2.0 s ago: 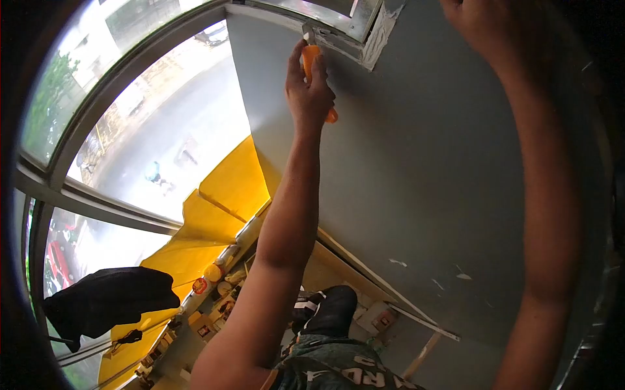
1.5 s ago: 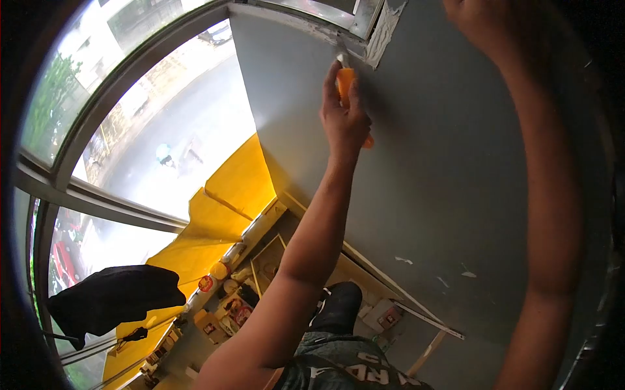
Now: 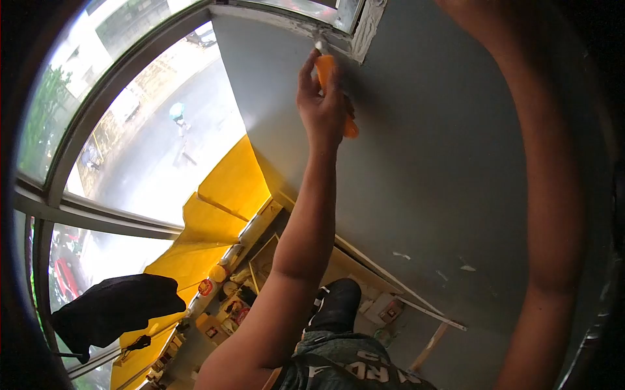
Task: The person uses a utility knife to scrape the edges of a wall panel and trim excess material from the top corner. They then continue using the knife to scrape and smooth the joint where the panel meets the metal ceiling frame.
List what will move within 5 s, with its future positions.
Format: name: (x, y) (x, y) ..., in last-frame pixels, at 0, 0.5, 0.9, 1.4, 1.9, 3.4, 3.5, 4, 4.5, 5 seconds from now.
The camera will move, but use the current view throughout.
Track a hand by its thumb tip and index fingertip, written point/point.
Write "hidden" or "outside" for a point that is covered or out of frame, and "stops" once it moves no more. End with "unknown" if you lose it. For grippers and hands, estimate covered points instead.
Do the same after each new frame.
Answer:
orange utility knife: (332, 86) (321, 77) (336, 93) (335, 88) (334, 102) (344, 103) (338, 105) (349, 94) (352, 103) (320, 136)
left hand: (338, 68)/(316, 52) (327, 62)/(307, 45) (342, 77)/(322, 59) (342, 70)/(321, 53) (341, 87)/(321, 66) (350, 84)/(329, 64) (346, 90)/(328, 71) (356, 76)/(339, 56) (359, 90)/(342, 69) (322, 115)/(306, 102)

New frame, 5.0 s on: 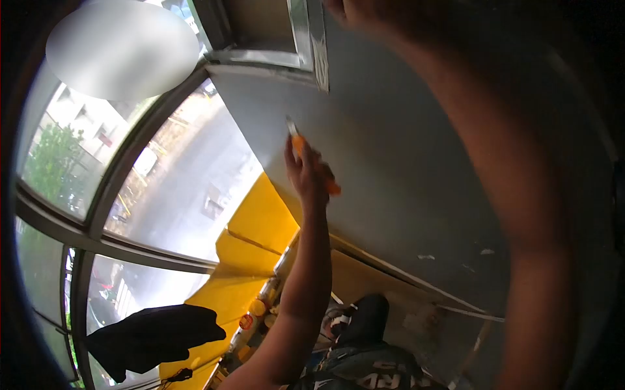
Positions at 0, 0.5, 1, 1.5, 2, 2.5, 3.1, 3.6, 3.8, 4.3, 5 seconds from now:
orange utility knife: (310, 157) (323, 280) (297, 314) (298, 312) (267, 241) (255, 120) (276, 108) stops
left hand: (306, 140)/(294, 133) (321, 267)/(322, 264) (291, 308)/(291, 312) (290, 303)/(290, 304) (259, 238)/(264, 233) (146, 138)/(137, 115) (143, 142)/(135, 120) (144, 141)/(135, 121) unknown
right hand: outside outside outside outside (267, 248)/(270, 236) (246, 120)/(252, 127) (267, 106)/(272, 117) (264, 105)/(270, 120) (264, 102)/(270, 117) (269, 102)/(278, 116) (266, 105)/(276, 121)

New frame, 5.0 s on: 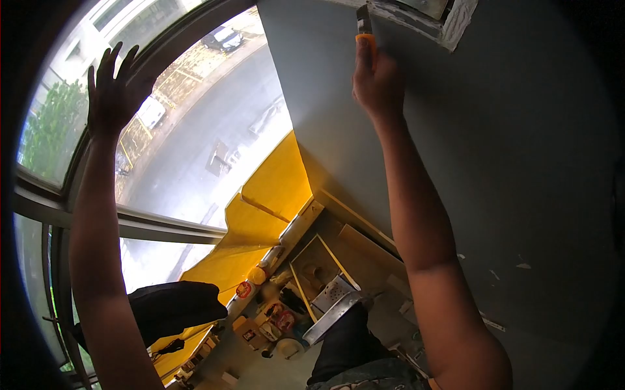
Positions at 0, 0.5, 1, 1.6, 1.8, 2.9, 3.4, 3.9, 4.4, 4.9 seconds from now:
orange utility knife: (367, 50) (365, 46) (370, 49) (372, 55) (374, 53) (405, 77) (381, 73) (447, 34) outside (424, 6)
right hand: (357, 40)/(360, 66) (354, 35)/(359, 59) (361, 36)/(364, 61) (363, 41)/(368, 65) (366, 40)/(370, 62) (396, 63)/(395, 82) (369, 49)/(376, 74) (428, 31)/(419, 14) outside (414, 9)/outside

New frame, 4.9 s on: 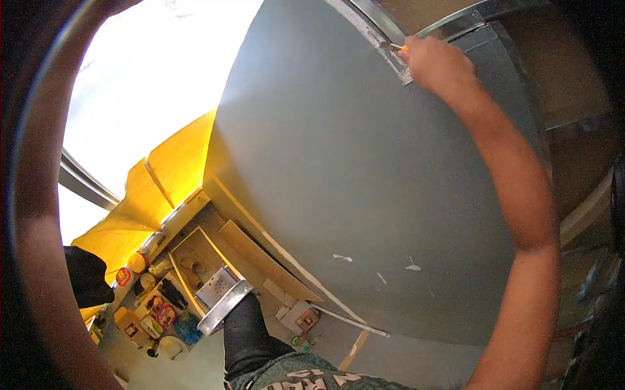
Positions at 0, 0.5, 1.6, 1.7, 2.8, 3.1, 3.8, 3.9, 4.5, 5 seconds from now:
orange utility knife: (408, 52) (411, 48) (412, 44) (406, 40) (408, 37) (406, 39) (412, 38) (411, 36) (413, 44) (405, 25)
right hand: (402, 51)/(415, 48) (405, 49)/(419, 48) (406, 44)/(420, 46) (400, 40)/(415, 41) (400, 35)/(414, 34) (398, 38)/(412, 38) (403, 37)/(419, 36) (401, 35)/(417, 35) (410, 43)/(423, 43) (393, 22)/(406, 21)

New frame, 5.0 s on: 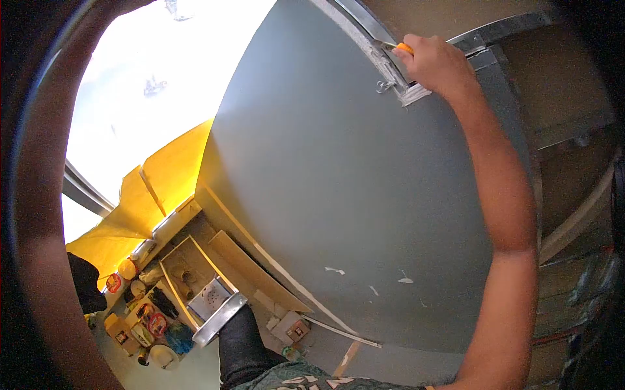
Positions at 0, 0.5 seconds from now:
right hand: (397, 47)/(410, 46) (398, 60)/(412, 60)

